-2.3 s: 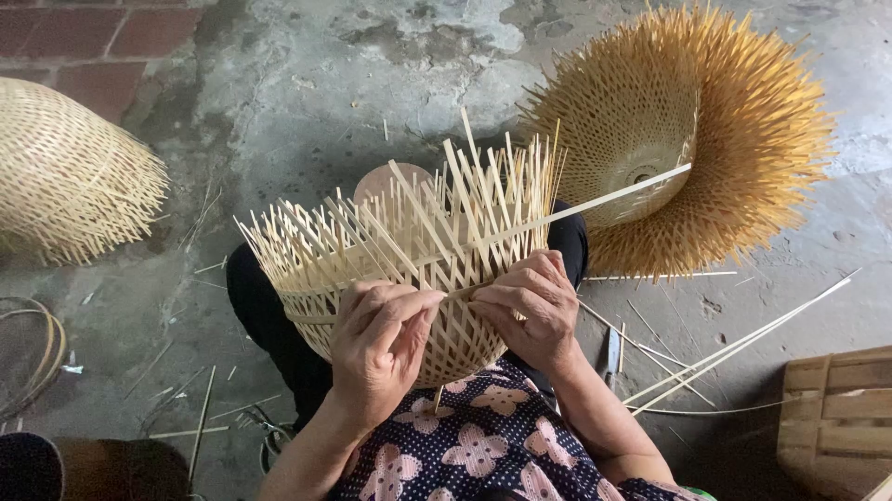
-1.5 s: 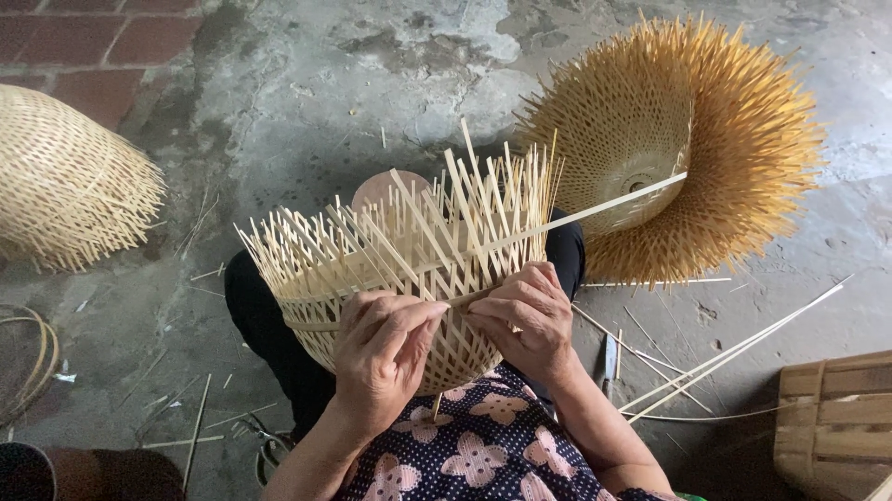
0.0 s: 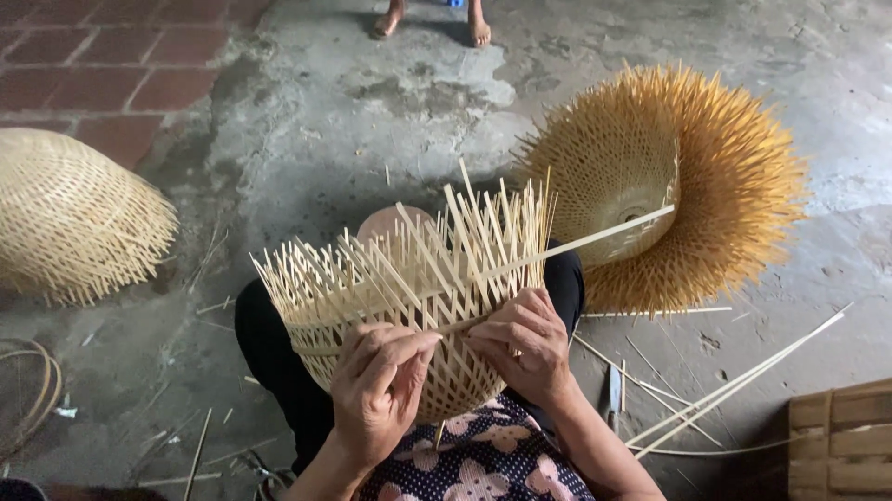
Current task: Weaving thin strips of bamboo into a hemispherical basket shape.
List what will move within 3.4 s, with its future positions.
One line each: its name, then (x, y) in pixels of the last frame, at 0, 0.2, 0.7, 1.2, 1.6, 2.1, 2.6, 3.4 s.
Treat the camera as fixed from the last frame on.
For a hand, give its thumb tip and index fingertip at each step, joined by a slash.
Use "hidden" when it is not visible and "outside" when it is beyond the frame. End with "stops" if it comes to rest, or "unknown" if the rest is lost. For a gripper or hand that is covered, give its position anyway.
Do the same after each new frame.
left hand: (434, 349)/(429, 335) (436, 355)/(428, 338) (425, 357)/(419, 344) (424, 368)/(418, 352) (430, 389)/(414, 340) (439, 412)/(420, 348) (428, 402)/(418, 344) (427, 402)/(421, 350)
right hand: (465, 343)/(476, 329) (463, 341)/(476, 330) (479, 325)/(492, 317) stops

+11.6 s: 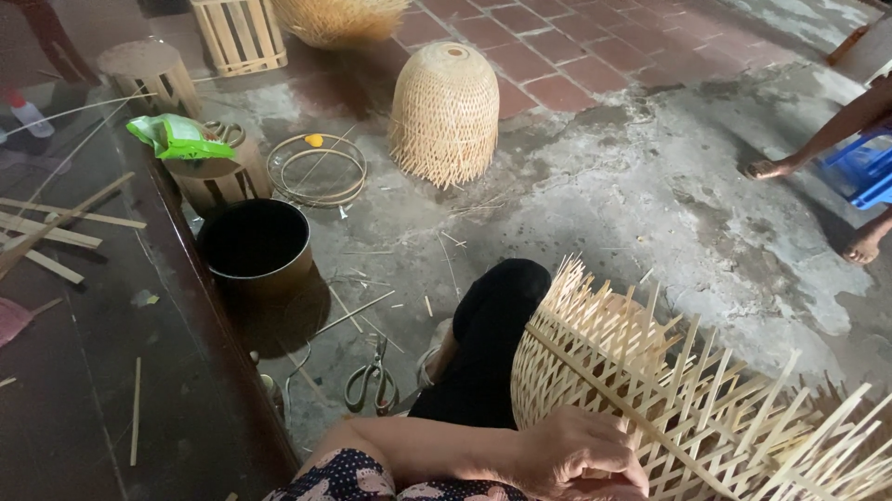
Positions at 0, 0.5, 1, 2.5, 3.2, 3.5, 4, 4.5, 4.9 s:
left hand: (636, 500)/(629, 491) outside/(623, 491) outside/(621, 494) outside outside outside/(622, 500) outside outside/(623, 500) (643, 451)/(645, 419)

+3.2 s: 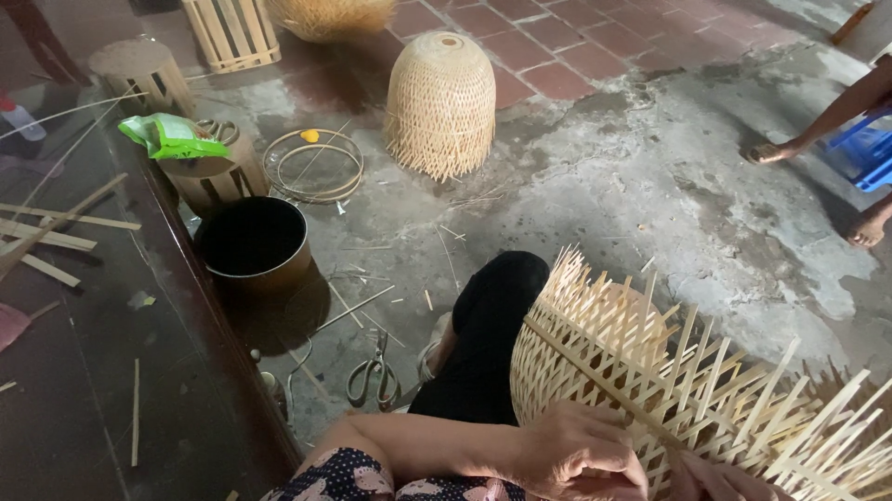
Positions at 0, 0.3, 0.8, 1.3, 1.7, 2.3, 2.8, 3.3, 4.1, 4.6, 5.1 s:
long thin bamboo strip: hidden hidden hidden (873, 496) (873, 496) outside (844, 500) (833, 492) stops
left hand: outside/(624, 488) (630, 499)/(619, 482) (630, 499)/(624, 488) (630, 494)/(620, 484) (640, 434)/(642, 403) (649, 446)/(668, 394) (674, 463)/(699, 413) (672, 461)/(688, 393) (650, 421)/(668, 387) (655, 428)/(669, 395) (651, 432)/(665, 399)
right hand: (676, 461)/(688, 454) (676, 466)/(681, 451) (669, 474)/(675, 454) (673, 466)/(684, 464) (778, 490)/outside (802, 474)/(777, 467) (788, 472)/(774, 470) (783, 489)/(765, 493) outside unknown

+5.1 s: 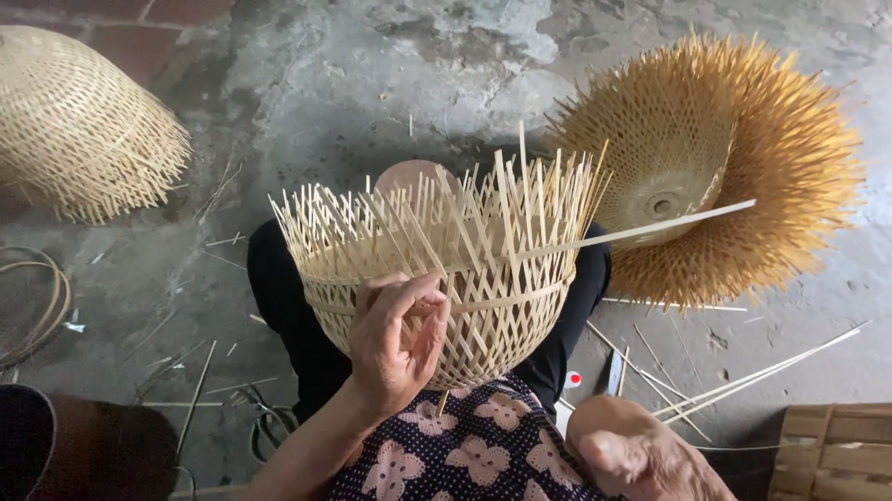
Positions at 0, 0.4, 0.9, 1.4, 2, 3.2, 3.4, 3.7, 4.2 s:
long thin bamboo strip: (592, 241) (592, 241) (592, 241) (592, 241) (601, 234) (613, 236) stops
left hand: (448, 305)/(430, 276) (443, 301)/(424, 276) (445, 285)/(437, 270) (444, 286)/(438, 270) (480, 300)/(455, 263) unknown
right hand: outside (636, 416)/(623, 393) (590, 261)/(595, 258) (568, 260)/(574, 267) (548, 244)/(558, 233) (555, 261)/(570, 261) (554, 263)/(569, 264) (547, 269)/(564, 267) (567, 261)/(577, 259)

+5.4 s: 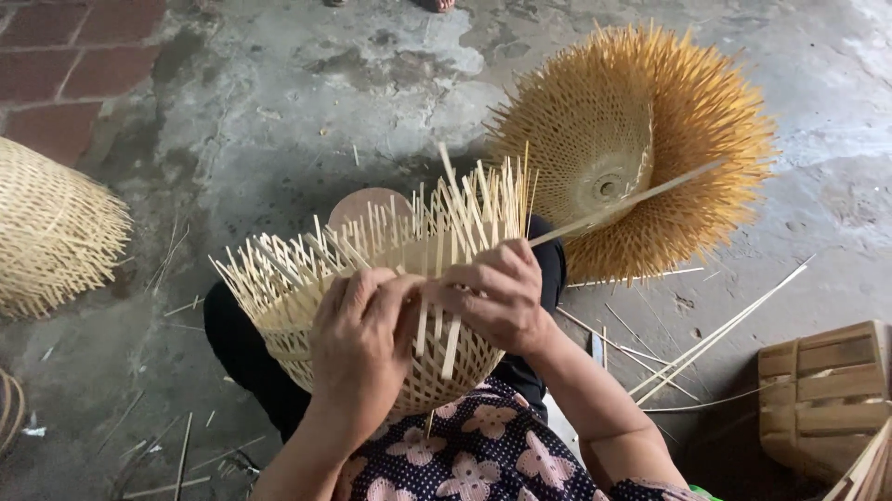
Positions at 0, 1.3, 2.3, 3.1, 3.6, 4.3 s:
partly woven bamboo basket: (385, 295) (399, 296) (388, 296) (395, 290) (399, 287) (412, 288)
long thin bamboo strip: (564, 230) (448, 252) (470, 265) (476, 266) (529, 239) (592, 233)
left hand: (415, 306)/(406, 280) (410, 294)/(403, 283) (383, 325)/(366, 306) (400, 284)/(381, 292) (432, 301)/(426, 284) (437, 294)/(437, 279)
right hand: (433, 294)/(431, 288) (433, 292)/(436, 286) (467, 266)/(481, 259) (466, 270)/(482, 261) (493, 256)/(507, 253) (466, 285)/(462, 237)

